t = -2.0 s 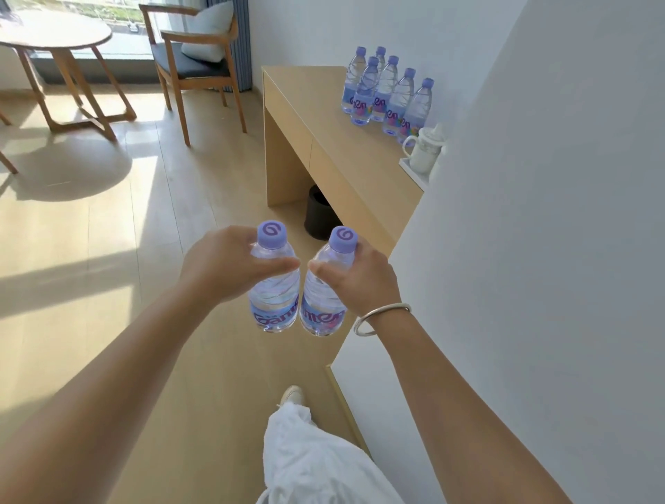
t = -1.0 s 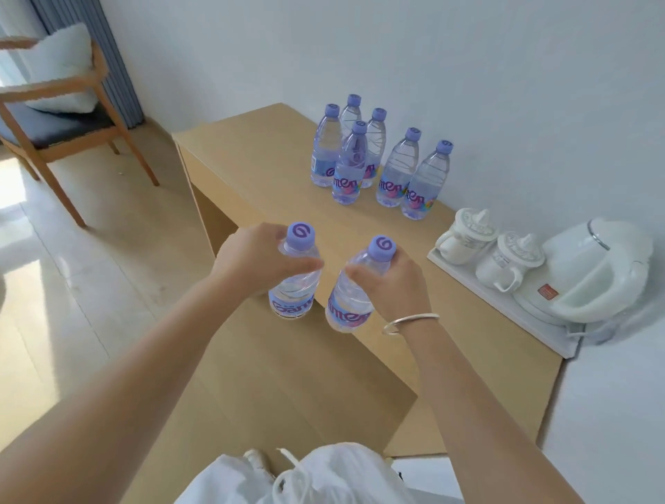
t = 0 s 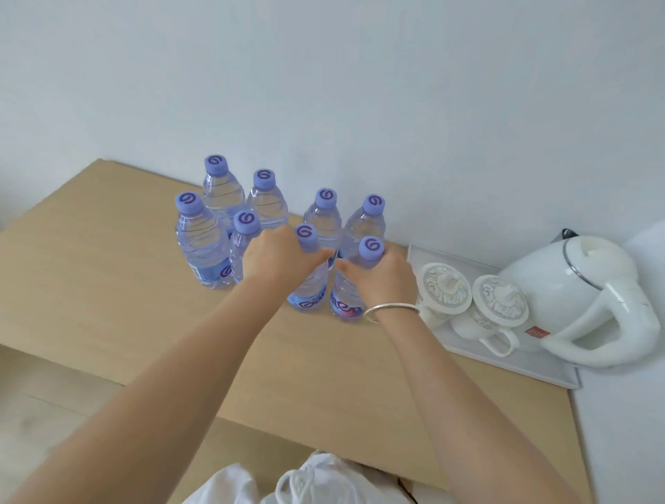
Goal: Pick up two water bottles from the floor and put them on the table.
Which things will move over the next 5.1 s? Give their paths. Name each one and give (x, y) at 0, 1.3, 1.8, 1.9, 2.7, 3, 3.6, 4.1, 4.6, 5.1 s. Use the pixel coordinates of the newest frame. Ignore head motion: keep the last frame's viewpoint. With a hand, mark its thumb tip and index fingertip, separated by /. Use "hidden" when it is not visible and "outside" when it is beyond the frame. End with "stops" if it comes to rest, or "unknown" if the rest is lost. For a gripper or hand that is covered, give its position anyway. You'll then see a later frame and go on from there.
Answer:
clear water bottle with purple cap: (356, 281) (379, 397) hidden hidden hidden hidden hidden hidden hidden hidden
left hand: (333, 247)/(292, 253) outside outside outside outside outside outside outside outside unknown
right hand: (333, 258)/(365, 264) outside unknown

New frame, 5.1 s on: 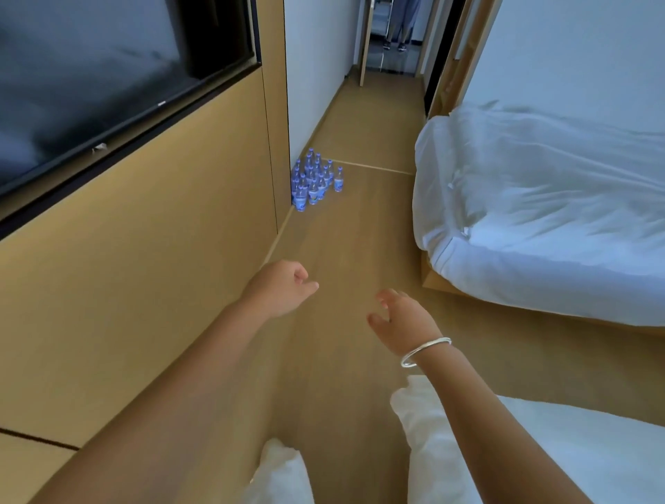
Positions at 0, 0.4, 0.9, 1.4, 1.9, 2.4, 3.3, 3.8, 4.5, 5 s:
clear water bottle with purple cap: (313, 193) (313, 193) (313, 193) (313, 193) (313, 193) (313, 193) (314, 190) (315, 152) (326, 105) (366, 129)
clear water bottle with purple cap: (321, 187) (321, 187) (321, 187) (321, 187) (321, 187) (321, 187) (323, 185) (323, 144) (322, 103) (354, 116)
left hand: (315, 281)/(306, 279) (313, 186)/(306, 189) (323, 145)/(318, 148) (337, 109)/(332, 114) (326, 106)/(321, 104) (323, 140)/(317, 142) (319, 188)/(312, 187) (322, 146)/(310, 150) (332, 99)/(320, 97) (367, 117)/(360, 122)
right hand: (370, 309)/(375, 290) (345, 207)/(349, 200) (347, 156)/(350, 155) (356, 116)/(358, 117) (346, 103)/(346, 105) (333, 137)/(334, 140) (322, 185)/(320, 181) (323, 143)/(320, 140) (329, 104)/(314, 98) (362, 119)/(356, 110)

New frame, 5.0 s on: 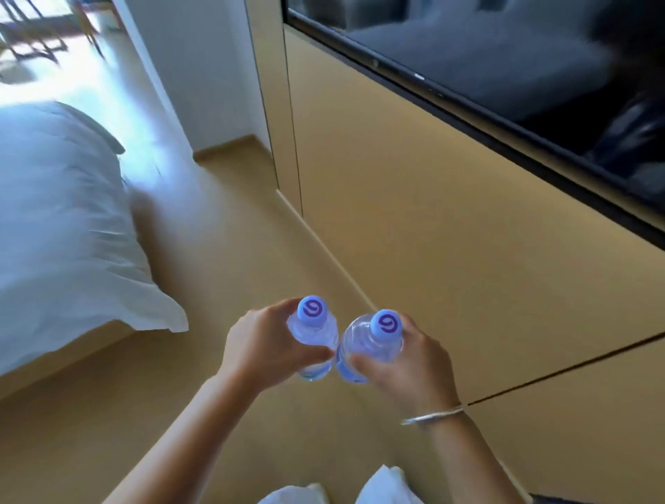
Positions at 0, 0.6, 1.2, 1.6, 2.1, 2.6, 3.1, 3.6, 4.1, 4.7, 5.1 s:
clear water bottle with purple cap: (313, 339) (220, 213) (158, 132) (99, 79) (101, 48) (87, 18) outside outside outside outside outside
clear water bottle with purple cap: (369, 345) (263, 205) (203, 137) (151, 93) (140, 56) (120, 25) (80, 9) outside outside outside outside
left hand: (327, 349)/(319, 314) (236, 210)/(222, 206) (170, 130)/(160, 133) (113, 81)/(106, 80) (112, 49)/(106, 50) (97, 19)/(90, 21) (58, 2)/outside outside outside outside outside
right hand: (346, 358)/(364, 338) (247, 210)/(257, 191) (192, 139)/(199, 127) (144, 96)/(150, 85) (132, 57)/(137, 50) (113, 28)/(115, 21) (72, 10)/(78, 7) outside outside outside outside

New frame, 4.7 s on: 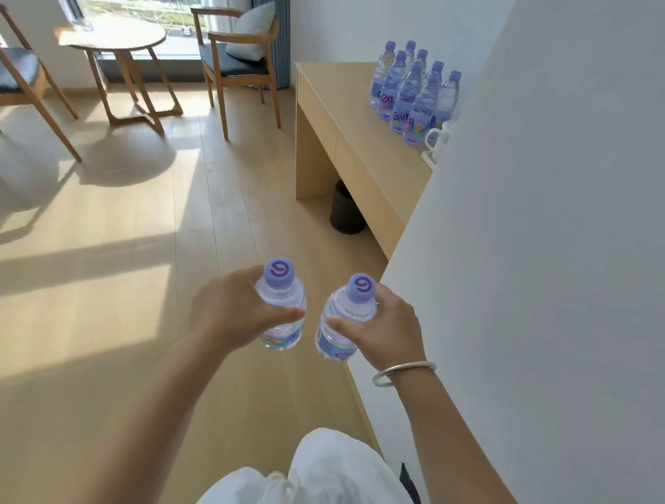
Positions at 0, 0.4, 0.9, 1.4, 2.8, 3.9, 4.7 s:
clear water bottle with purple cap: (281, 306) (295, 189) (325, 106) (365, 81) (375, 78) hidden hidden
clear water bottle with purple cap: (347, 318) (338, 206) (360, 119) (383, 92) (389, 93) hidden hidden
left hand: (302, 308)/(288, 289) (311, 195)/(300, 188) (333, 109)/(328, 110) (377, 82)/(368, 83) (379, 165)/(385, 167) outside unknown
right hand: (326, 314)/(345, 294) (324, 205)/(342, 195) (352, 121)/(361, 113) (377, 90)/(388, 87) (372, 164)/(385, 172) outside unknown

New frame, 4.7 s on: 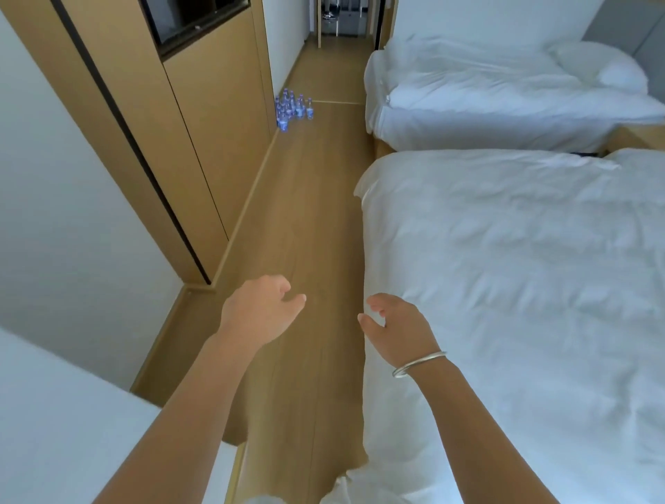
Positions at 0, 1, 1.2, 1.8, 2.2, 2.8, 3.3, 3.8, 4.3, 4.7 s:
left hand: (301, 288)/(288, 279) (290, 116)/(283, 120) (291, 108)/(284, 112) (309, 54)/(303, 58) (302, 40)/(296, 44) (294, 31)/(290, 35) (299, 27)/(296, 30) (292, 31)/(289, 30) (287, 35)/(286, 31) (284, 55)/(280, 59)
right hand: (360, 310)/(364, 296) (326, 120)/(331, 124) (327, 112)/(331, 114) (333, 65)/(334, 66) (325, 50)/(326, 52) (312, 37)/(314, 39) (315, 30)/(316, 32) (308, 31)/(308, 33) (299, 36)/(300, 38) (294, 50)/(293, 53)

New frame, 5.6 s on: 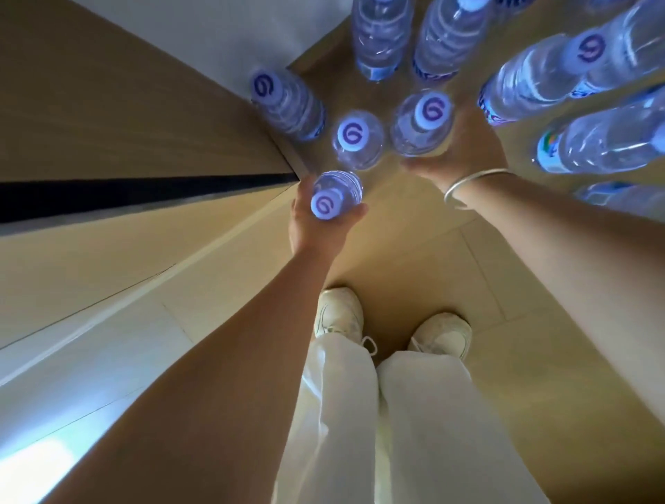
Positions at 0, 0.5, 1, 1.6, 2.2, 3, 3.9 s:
clear water bottle with purple cap: (336, 194) (338, 281) hidden hidden hidden hidden outside
clear water bottle with purple cap: (421, 124) (465, 231) hidden hidden hidden hidden outside
left hand: (365, 208)/(321, 180) (374, 309)/(329, 245) unknown
right hand: (395, 158)/(441, 96) (437, 260)/(471, 193) unknown

